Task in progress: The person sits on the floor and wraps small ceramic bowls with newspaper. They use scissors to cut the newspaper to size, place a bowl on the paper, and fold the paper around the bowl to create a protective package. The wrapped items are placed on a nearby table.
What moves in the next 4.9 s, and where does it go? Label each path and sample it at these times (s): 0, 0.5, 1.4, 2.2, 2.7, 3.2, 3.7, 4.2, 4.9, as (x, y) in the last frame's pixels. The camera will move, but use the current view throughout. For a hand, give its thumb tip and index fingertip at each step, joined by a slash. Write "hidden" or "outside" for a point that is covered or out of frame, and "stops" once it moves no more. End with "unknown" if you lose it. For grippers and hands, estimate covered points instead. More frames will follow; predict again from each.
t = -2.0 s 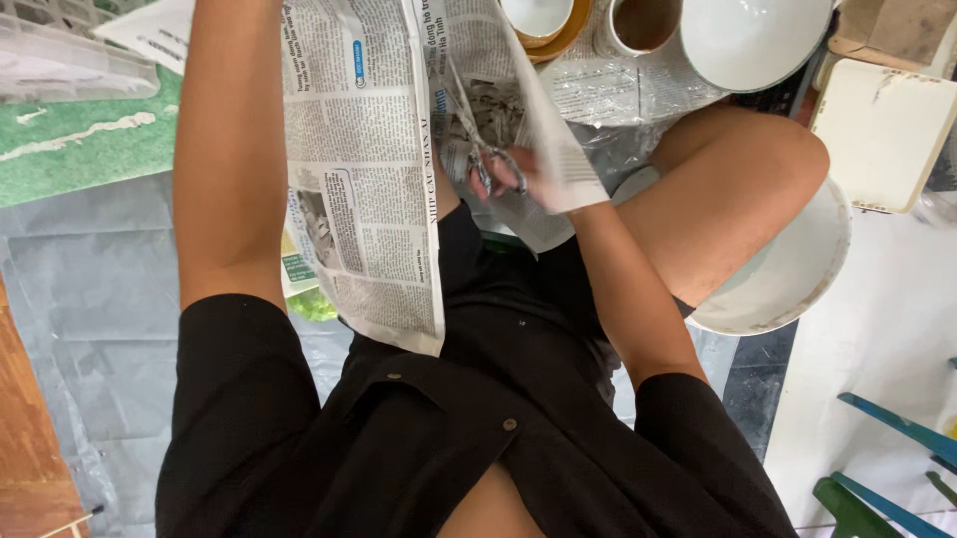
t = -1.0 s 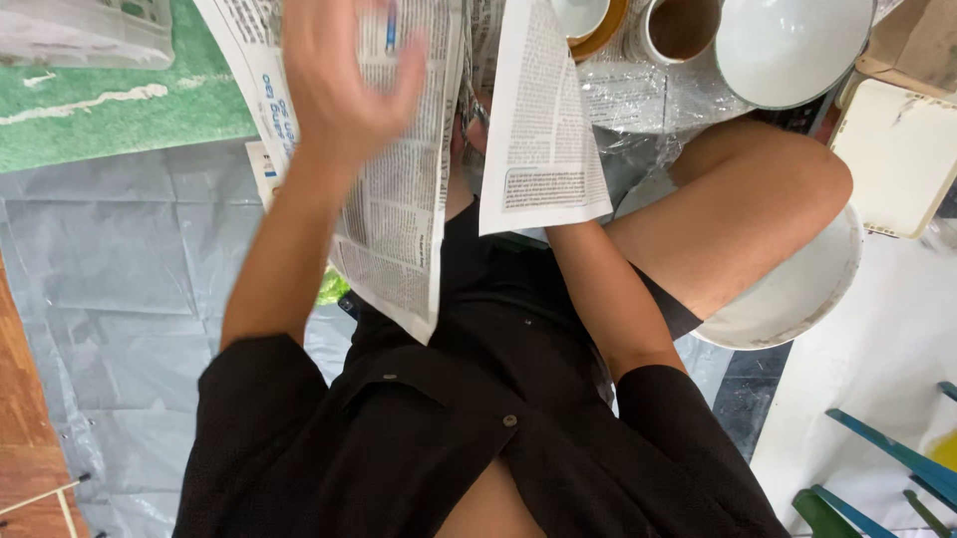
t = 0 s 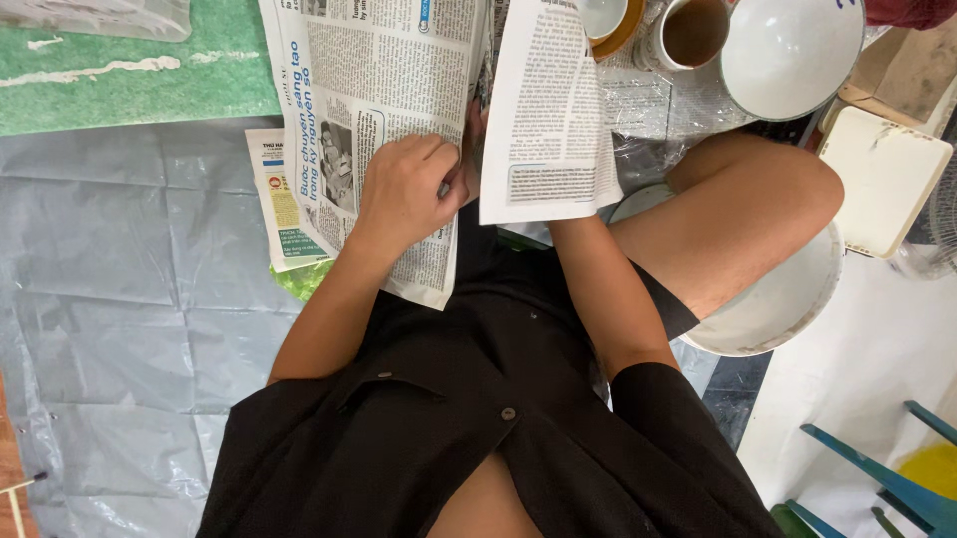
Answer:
metal scissors: (483, 75) (480, 80) (494, 68) (506, 71) (510, 61) (499, 74) (518, 74) (499, 203) (581, 141)
newspaper sheet with blue headline: (389, 120) (382, 128) (371, 126) (391, 135) (388, 141) (390, 143) (400, 150) (368, 163) (351, 156)
left hand: (457, 174)/(446, 174) (455, 175)/(444, 176) (454, 175)/(438, 180) (465, 188)/(447, 195) (468, 201)/(451, 206) (465, 207)/(453, 210) (467, 227)/(454, 226) (442, 255)/(429, 255) (476, 238)/(481, 224)
right hand: (485, 105)/(491, 95) (482, 100)/(489, 93) (488, 99)/(492, 98) (496, 89)/(499, 93) (494, 74)/(498, 78) (491, 92)/(489, 68) (509, 84)/(497, 95) (486, 197)/(502, 214) (521, 206)/(532, 188)

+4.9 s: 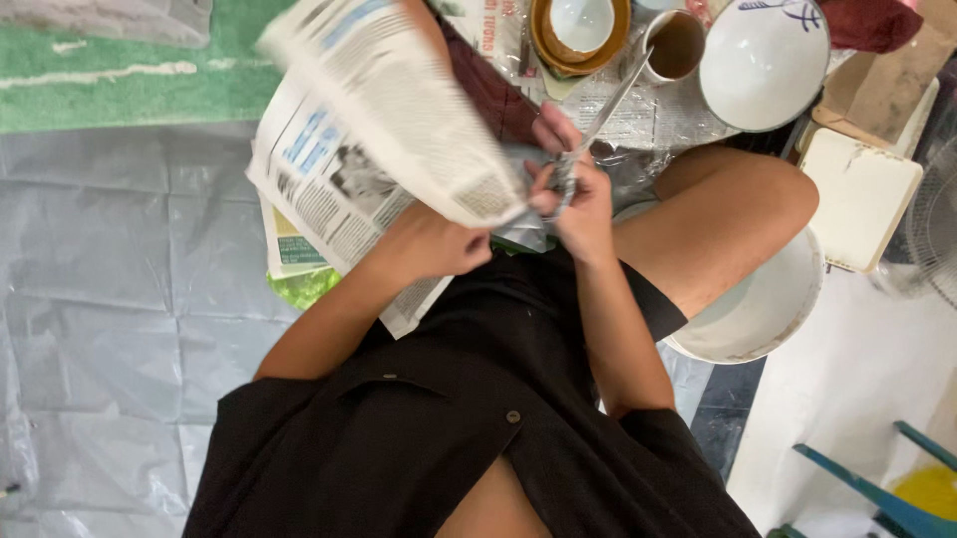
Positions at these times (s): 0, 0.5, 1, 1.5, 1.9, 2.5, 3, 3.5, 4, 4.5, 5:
metal scissors: (583, 146) (557, 194) (516, 210) (563, 164) (599, 139) (632, 138) (626, 133) (617, 140) (658, 149) (524, 219) (498, 230)
newspaper sheet with blue headline: (366, 157) (401, 176) (395, 139) (402, 123) (432, 110) (455, 71) (446, 68) (435, 80) (439, 78) (427, 82) (409, 99)
left hand: (481, 239)/(486, 226) (490, 251)/(496, 230) (475, 200)/(514, 170) (461, 176)/(499, 157) (471, 197)/(484, 173) (406, 174)/(432, 141) (363, 158)/(403, 142) (353, 184)/(384, 140) (444, 167)/(451, 150) (449, 165)/(451, 154) (447, 167)/(456, 158)
right hand: (527, 205)/(536, 191) (514, 245)/(520, 227) (473, 217)/(492, 172) (514, 165)/(527, 162) (556, 134)/(573, 137) (586, 131)/(600, 134) (579, 128)/(593, 132) (576, 130)/(591, 134) (610, 146)/(609, 148) (529, 247)/(509, 265) (494, 249)/(500, 272)

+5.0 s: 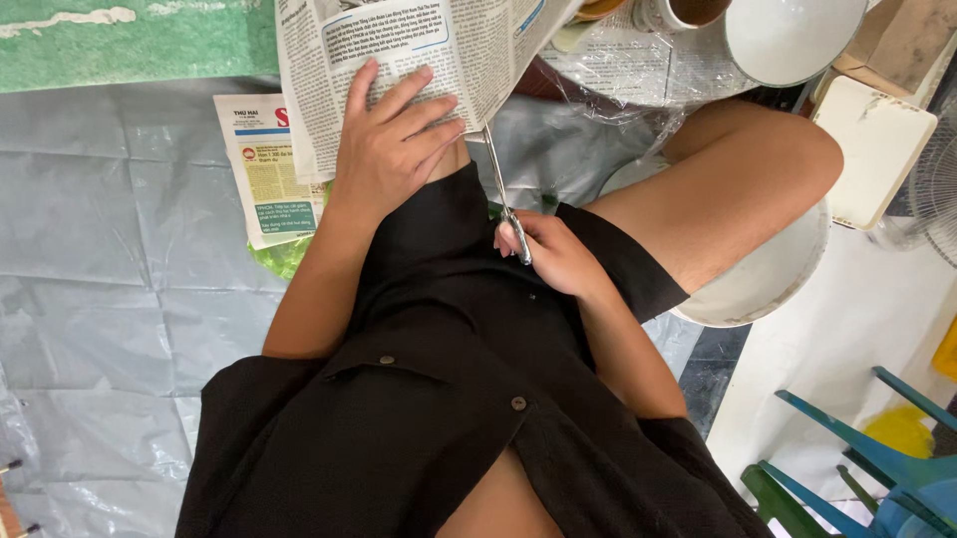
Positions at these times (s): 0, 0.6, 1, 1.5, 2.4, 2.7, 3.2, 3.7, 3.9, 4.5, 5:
metal scissors: (505, 206) (495, 188) (496, 186) (492, 184) (498, 159) (497, 161) (502, 157) (602, 111) (627, 108) (518, 161) (468, 169)
newspaper sheet with blue headline: (404, 57) (384, 70) (388, 71) (387, 75) (379, 82) (374, 85) (382, 85) (378, 79) (383, 75) (396, 80) (384, 93)
newspaper offcut: hidden hidden hidden hidden hidden hidden hidden (532, 77) (556, 74) (514, 88) (511, 79)
left hand: (449, 137)/(459, 127) (443, 137)/(458, 132) (442, 136)/(458, 129) (444, 137)/(459, 130) (466, 155)/(472, 137) (463, 154)/(470, 137) (467, 155)/(469, 137) (452, 157)/(458, 150) (450, 157)/(455, 152) (445, 156)/(447, 146) (425, 172)/(428, 165)
right hand: (501, 229)/(506, 251) (492, 205)/(497, 236) (494, 206)/(499, 235) (497, 199)/(498, 239) (496, 169)/(492, 209) (493, 171)/(494, 207) (502, 167)/(502, 210) (636, 123)/(586, 175) (670, 123)/(603, 165) (543, 172)/(530, 234) (502, 181)/(489, 243)

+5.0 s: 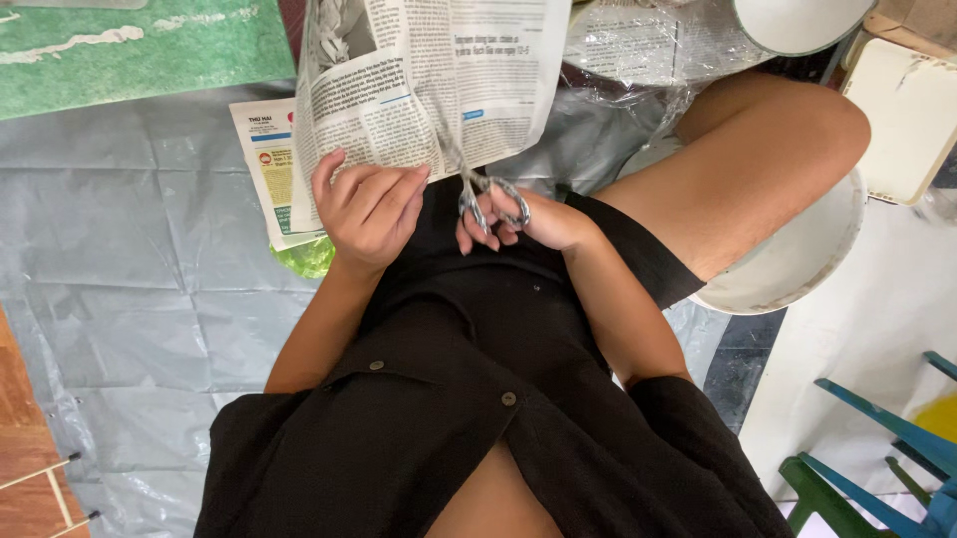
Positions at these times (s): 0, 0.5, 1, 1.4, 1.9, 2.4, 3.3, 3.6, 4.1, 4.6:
metal scissors: (464, 169) (461, 154) (456, 163) (451, 164) (455, 160) (460, 141) (458, 140) (462, 126) (463, 111) (463, 112)
newspaper sheet with blue headline: (374, 97) (392, 100) (388, 106) (373, 109) (374, 107) (379, 110) (387, 108) (387, 104) (391, 109) (391, 111)
newspaper offcut: (501, 75) (508, 77) (500, 77) (496, 77) (505, 75) (511, 67) (508, 64) (511, 56) stops
left hand: (420, 173)/(421, 167) (431, 195)/(434, 184) (428, 203)/(440, 193) (425, 203)/(436, 196) (426, 208)/(438, 199) (437, 225)/(452, 215) (438, 224)/(453, 212) (439, 232)/(456, 218) stops
right hand: (496, 180)/(489, 242) (473, 173)/(464, 214) (454, 179)/(456, 212) (450, 181)/(458, 216) (455, 175)/(458, 213) (460, 154)/(470, 197) (456, 152)/(462, 191) (458, 138)/(465, 184) (460, 126)/(454, 161) (458, 128)/(456, 162)

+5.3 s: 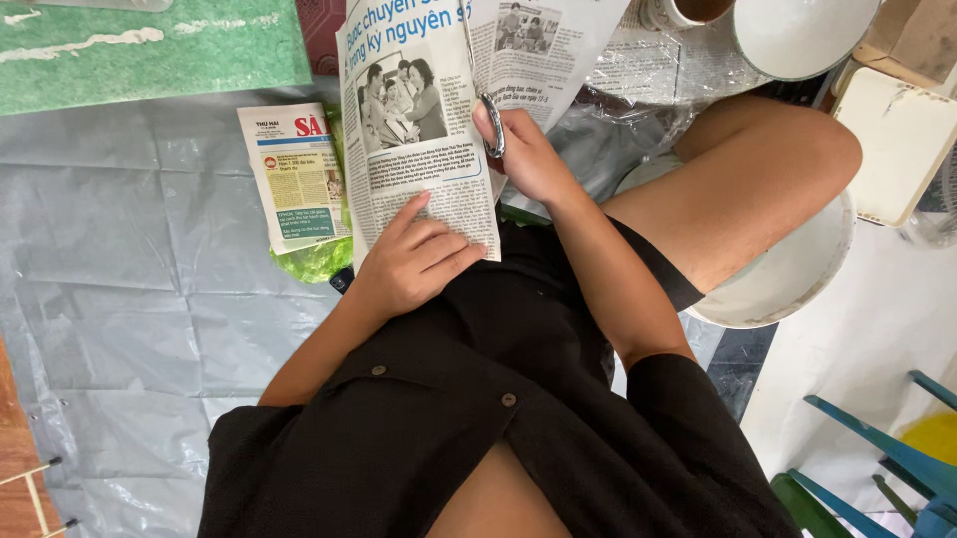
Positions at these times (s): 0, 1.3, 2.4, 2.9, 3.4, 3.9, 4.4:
metal scissors: (483, 96) (515, 75) (531, 119) (522, 102) (521, 96) (520, 97) (517, 134)
newspaper sheet with blue headline: (416, 123) (419, 130) (424, 124) (430, 132) (428, 135) (432, 150) (415, 140)
newspaper offcut: (538, 52) (591, 55) hidden hidden hidden hidden (240, 116)
left hand: (462, 257)/(479, 247) (472, 260)/(484, 256) (469, 256)/(485, 252) (473, 266)/(488, 261) (476, 269)/(491, 264) (487, 295)/(500, 291) (479, 281)/(485, 281)
right hand: (480, 108)/(471, 153) (513, 77)/(499, 122) (543, 130)/(522, 173) (525, 102)/(501, 137) (530, 105)/(499, 142) (520, 105)/(512, 151) (512, 149)/(516, 182)

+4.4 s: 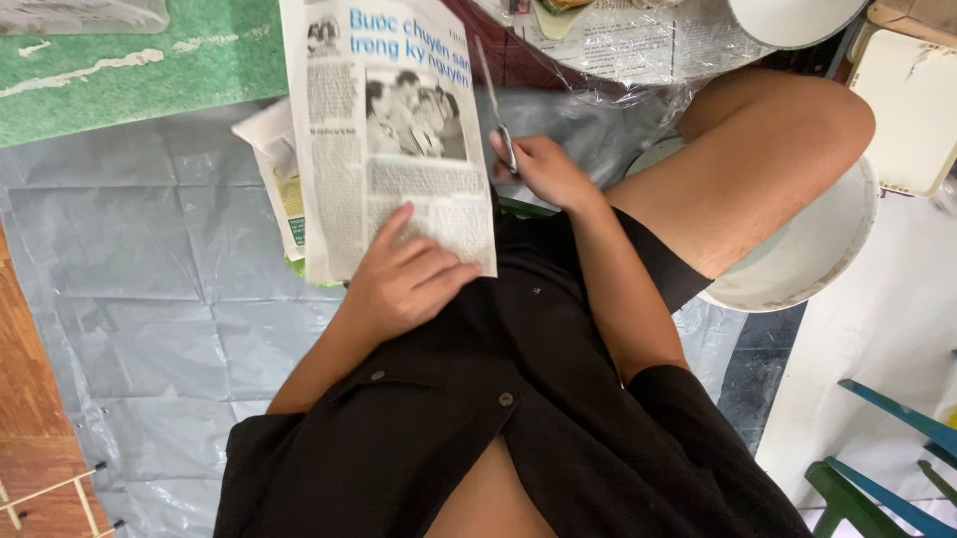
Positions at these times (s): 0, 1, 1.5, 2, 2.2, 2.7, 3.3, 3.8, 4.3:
metal scissors: (498, 123) (608, 52) (608, 52) (608, 52) (608, 52) (608, 52) (608, 52) hidden hidden
newspaper sheet with blue headline: (392, 134) (415, 124) (451, 103) (412, 108) (409, 108) (420, 116) (421, 149) (427, 144) (438, 157)
left hand: (466, 273)/(472, 272) (464, 244)/(462, 240) (395, 205)/(363, 181) (344, 162)/(344, 144) (333, 153)/(327, 133) (299, 150)/(289, 155) (309, 138)/(309, 133) (297, 144)/(294, 138) (300, 150)/(295, 143)
right hand: (498, 138)/(506, 173) (572, 118)/(569, 100) (515, 99)/(522, 76) (535, 97)/(539, 77) (525, 113)/(527, 97) (539, 95)/(529, 89) (545, 74)/(540, 69) outside outside

